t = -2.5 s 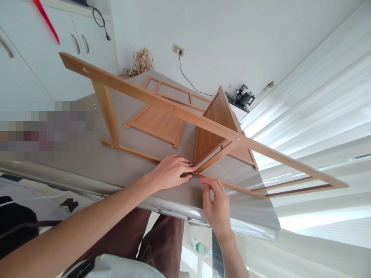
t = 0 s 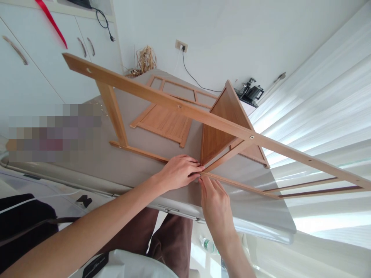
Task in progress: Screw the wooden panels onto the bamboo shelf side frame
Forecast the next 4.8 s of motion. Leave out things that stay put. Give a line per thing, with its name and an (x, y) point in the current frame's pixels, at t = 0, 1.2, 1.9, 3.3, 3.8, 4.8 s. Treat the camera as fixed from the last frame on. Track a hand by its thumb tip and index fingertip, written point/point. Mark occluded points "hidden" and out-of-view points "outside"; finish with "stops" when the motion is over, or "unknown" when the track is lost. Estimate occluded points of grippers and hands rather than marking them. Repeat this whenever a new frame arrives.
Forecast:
right hand: (204, 183)/(200, 189) (206, 183)/(204, 184) (204, 181)/(201, 185) (207, 180)/(206, 183) (206, 180)/(204, 182) (202, 179)/(199, 185)

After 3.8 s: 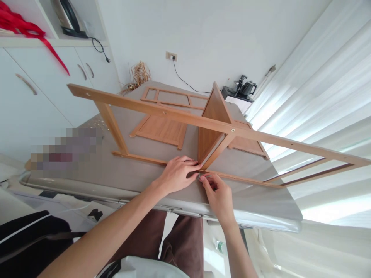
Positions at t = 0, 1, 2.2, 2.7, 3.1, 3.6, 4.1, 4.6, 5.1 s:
right hand: (204, 177)/(203, 180) (201, 176)/(198, 183) (202, 176)/(203, 181) (203, 180)/(203, 180) (205, 181)/(201, 181) (207, 182)/(202, 181) (210, 183)/(201, 180) (209, 180)/(201, 179) (206, 183)/(202, 182)

